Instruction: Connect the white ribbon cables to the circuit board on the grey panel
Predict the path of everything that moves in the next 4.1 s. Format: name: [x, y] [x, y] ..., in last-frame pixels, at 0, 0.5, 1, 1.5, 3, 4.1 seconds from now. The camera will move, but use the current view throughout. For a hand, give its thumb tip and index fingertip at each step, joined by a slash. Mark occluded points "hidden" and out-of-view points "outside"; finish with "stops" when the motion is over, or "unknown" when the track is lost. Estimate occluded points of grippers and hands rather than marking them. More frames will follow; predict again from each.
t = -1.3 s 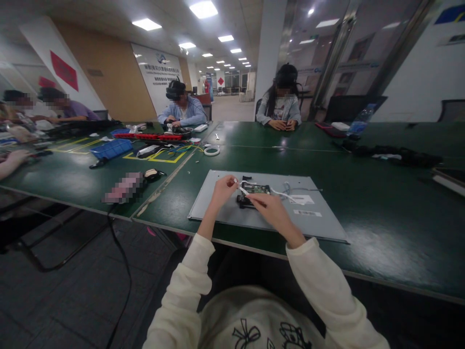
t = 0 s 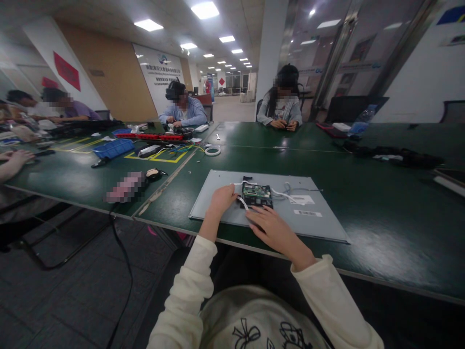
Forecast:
white tape strip: [281, 194] [281, 194] [278, 193] [283, 184] [260, 190] hidden
left hand: [236, 195]/[234, 194] [236, 194]/[234, 195] [236, 194]/[234, 195] [236, 194]/[234, 195] [256, 195]/[259, 188] [266, 199]/[268, 194]
right hand: [252, 225]/[244, 217] [256, 224]/[248, 219] [284, 192]/[285, 192] [285, 187]/[285, 190] [268, 192]/[265, 190] [266, 196]/[264, 178]

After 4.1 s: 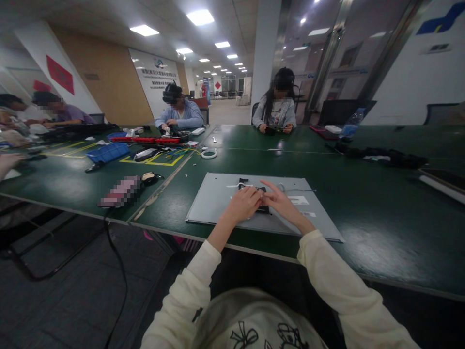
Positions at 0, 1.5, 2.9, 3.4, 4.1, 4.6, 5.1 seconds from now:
white tape roll: [209, 154] [209, 154] [213, 146] [227, 149] [258, 178] [257, 182] [258, 183]
left hand: [260, 201]/[262, 195] [190, 171]/[187, 169] [214, 155]/[214, 155] [226, 153]/[225, 154] [254, 180]/[255, 180] [253, 180]/[255, 183] [253, 183]/[255, 185]
right hand: [261, 198]/[259, 180] [266, 193]/[259, 193] [272, 196]/[263, 196] [273, 192]/[264, 192] [267, 180]/[265, 188] [265, 183]/[269, 193] [264, 185]/[265, 193]

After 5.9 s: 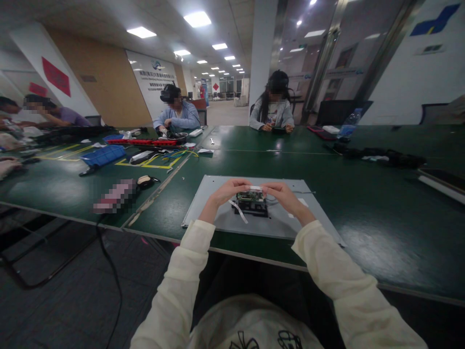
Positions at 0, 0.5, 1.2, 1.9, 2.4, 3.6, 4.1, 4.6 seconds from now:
white tape roll: [255, 188] [255, 181] [260, 182] [264, 186] [265, 185] stops
left hand: [250, 189]/[253, 189] [249, 183]/[246, 178] [250, 185]/[248, 185] [244, 179]/[242, 180] [242, 176]/[239, 178] [238, 174]/[237, 179] [237, 178]/[235, 180] [231, 172]/[235, 179]
right hand: [262, 189]/[264, 198] [260, 189]/[256, 187] [258, 191]/[256, 188] [262, 187]/[260, 190] [264, 187]/[261, 185] stops

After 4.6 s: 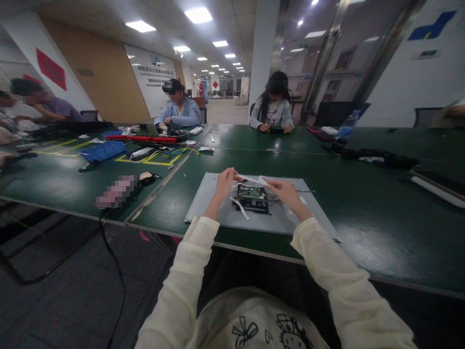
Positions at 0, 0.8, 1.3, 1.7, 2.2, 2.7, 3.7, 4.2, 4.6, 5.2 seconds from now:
white tape roll: [270, 182] [272, 175] [269, 184] [268, 185] [271, 181] [274, 173] [266, 175] stops
left hand: [234, 169]/[237, 176] [232, 170]/[235, 172] [236, 173]/[237, 173] [235, 173]/[237, 172] [236, 173]/[237, 173] [238, 175]/[239, 169] [256, 188]/[256, 190] [254, 185]/[254, 189] [254, 183]/[255, 188] [257, 180]/[258, 186]
right hand: [267, 185]/[265, 184] [267, 184]/[264, 180] [265, 186]/[265, 185] [266, 186]/[264, 188] [269, 184]/[266, 185] [268, 183]/[265, 179] [260, 187]/[256, 183] [258, 184]/[255, 181] stops

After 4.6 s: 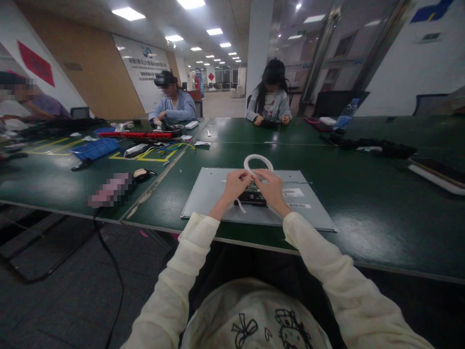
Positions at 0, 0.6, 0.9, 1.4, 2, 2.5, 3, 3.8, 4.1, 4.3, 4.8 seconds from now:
white tape roll: [259, 167] [261, 164] [260, 165] [262, 163] [265, 171] [264, 177] [250, 162] [207, 152] stops
left hand: [249, 176]/[250, 182] [252, 173]/[253, 179] [253, 172]/[253, 179] [254, 172]/[254, 178] [252, 180]/[251, 183] [253, 182]/[250, 185] [252, 185]/[248, 188] [250, 186]/[248, 187] [251, 183]/[249, 184] stops
right hand: [254, 176]/[251, 173] [256, 175]/[253, 172] [257, 175]/[254, 171] [258, 172]/[256, 170] [262, 174]/[260, 173] [260, 182]/[258, 180] [250, 168]/[251, 168] [229, 168]/[224, 163] [249, 170]/[243, 169] [253, 175]/[248, 175] [254, 178]/[249, 178]

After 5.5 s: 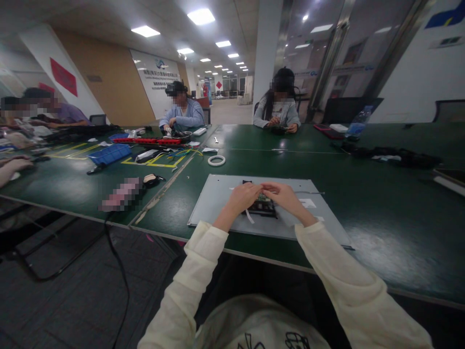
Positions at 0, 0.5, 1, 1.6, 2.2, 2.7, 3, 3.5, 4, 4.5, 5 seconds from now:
left hand: [260, 192]/[261, 189] [260, 192]/[264, 188] [262, 195]/[266, 176] [260, 190]/[260, 193] [263, 190]/[264, 196] [263, 188]/[267, 187] [259, 187]/[262, 181] [260, 185]/[263, 191] [262, 187]/[265, 191] [262, 187]/[265, 191] [253, 177]/[258, 187]
right hand: [263, 191]/[260, 186] [263, 193]/[259, 184] [264, 191]/[262, 191] [265, 189]/[267, 173] [266, 187]/[263, 180] [268, 185]/[265, 176] [273, 181]/[270, 171] [278, 178]/[275, 169] [280, 178]/[288, 163] [277, 178]/[268, 180] [272, 182]/[265, 183]

